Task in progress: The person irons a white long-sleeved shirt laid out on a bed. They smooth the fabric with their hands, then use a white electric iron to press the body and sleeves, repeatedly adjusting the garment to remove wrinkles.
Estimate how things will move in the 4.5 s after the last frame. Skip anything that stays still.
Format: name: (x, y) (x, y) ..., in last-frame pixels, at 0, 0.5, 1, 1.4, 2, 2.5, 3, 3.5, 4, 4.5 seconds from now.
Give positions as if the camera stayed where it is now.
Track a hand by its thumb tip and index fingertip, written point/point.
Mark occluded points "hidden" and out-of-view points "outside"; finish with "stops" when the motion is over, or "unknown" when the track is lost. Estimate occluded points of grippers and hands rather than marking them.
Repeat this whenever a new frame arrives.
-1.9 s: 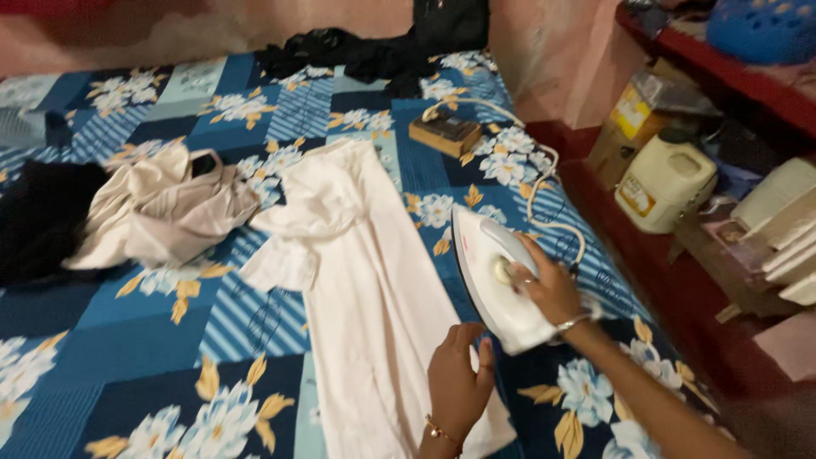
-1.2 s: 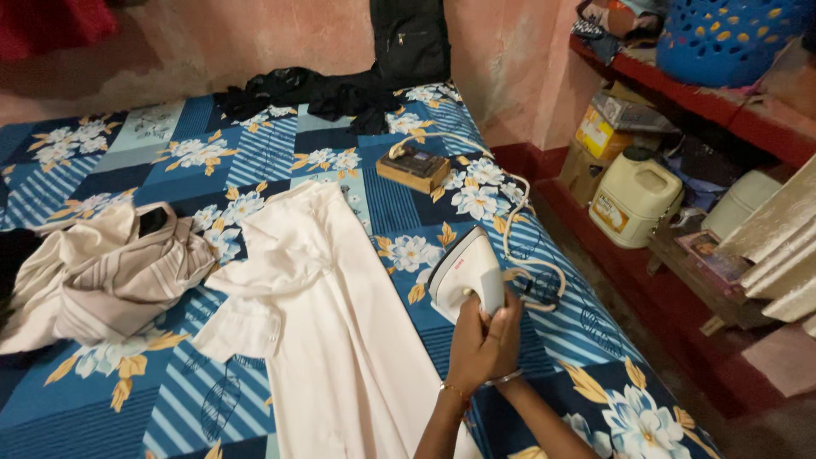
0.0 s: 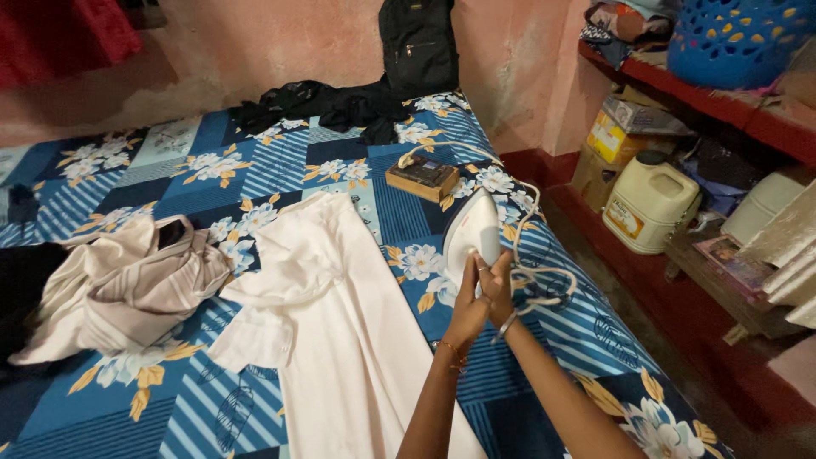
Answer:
white long-sleeved shirt: (347, 331) (347, 331) (347, 331) (347, 331) (346, 332) (347, 359) (365, 367) (360, 365) stops
left hand: (496, 282)/(476, 253) (488, 276)/(480, 261) (465, 296)/(459, 280) (327, 332)/(310, 321) (236, 336)/(224, 341) (366, 410)/(376, 387) outside outside outside outside
right hand: (480, 253)/(495, 244) (508, 263)/(527, 240) (464, 307)/(473, 280) (343, 352)/(336, 321) (300, 360)/(295, 341) (404, 353)/(385, 351) (441, 416)/(432, 404) (458, 434)/(453, 411) outside/(461, 421) outside

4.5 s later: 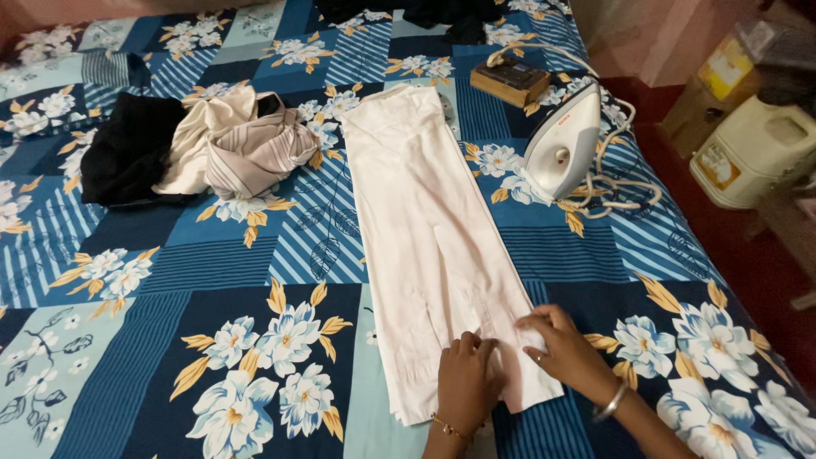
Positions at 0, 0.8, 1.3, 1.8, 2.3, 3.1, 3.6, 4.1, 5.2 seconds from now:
left hand: (500, 379)/(495, 340) (487, 371)/(482, 348) (514, 385)/(520, 367) (519, 371)/(529, 359) (518, 373)/(530, 363) (521, 375)/(528, 363) (510, 374)/(518, 359) (513, 368)/(506, 355) (512, 364)/(507, 361)
right hand: (525, 351)/(518, 321) (530, 365)/(527, 351) (526, 359)/(527, 349) (538, 373)/(527, 354) (538, 362)/(529, 357) (531, 366)/(529, 355) (530, 369)/(527, 361) (544, 365)/(526, 361) (521, 371)/(518, 364)

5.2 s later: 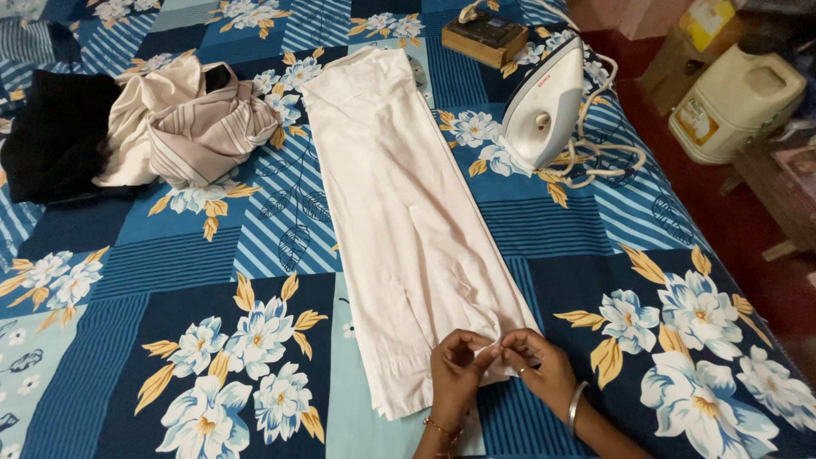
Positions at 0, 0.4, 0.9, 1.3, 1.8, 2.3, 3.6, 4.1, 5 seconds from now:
left hand: (496, 350)/(491, 347) (492, 351)/(487, 349) (494, 346)/(494, 342) (494, 350)/(495, 348) (498, 362)/(495, 348) (489, 352)/(490, 344) (482, 375)/(480, 348) (482, 384)/(487, 345) (474, 313)/(440, 267)
right hand: (506, 353)/(503, 346) (505, 354)/(503, 346) (506, 352)/(504, 345) (507, 350)/(506, 341) (509, 352)/(506, 340) (503, 354)/(500, 341) (514, 342)/(520, 312) (523, 331)/(527, 307) (507, 265)/(513, 247)

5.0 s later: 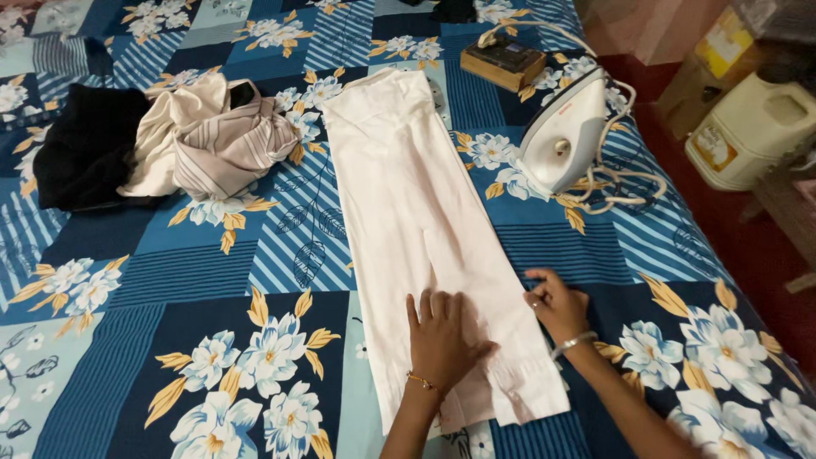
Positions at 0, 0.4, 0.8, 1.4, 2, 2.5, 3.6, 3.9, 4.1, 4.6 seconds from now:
white electric iron: (564, 136) (564, 136) (564, 136) (564, 136) (560, 131) (486, 214) (455, 195) (437, 149) (427, 128) (435, 143)
white long-sleeved shirt: (423, 237) (424, 240) (410, 212) stops
left hand: (489, 344)/(455, 295) (440, 261)/(422, 244) (444, 246)/(430, 215) (523, 203)/(497, 167) (565, 192)/(561, 147) (466, 249)/(433, 218) (403, 187)/(387, 171) (382, 161)/(374, 148) (380, 163)/(374, 149) (435, 175)/(399, 150)
right hand: (522, 294)/(529, 276) (474, 266)/(488, 232) (458, 265)/(462, 227) (551, 188)/(599, 166) (562, 154)/(572, 147) (477, 193)/(484, 175) (436, 168)/(451, 159) (421, 121)/(438, 115) (412, 104)/(428, 97) (418, 116)/(432, 107)

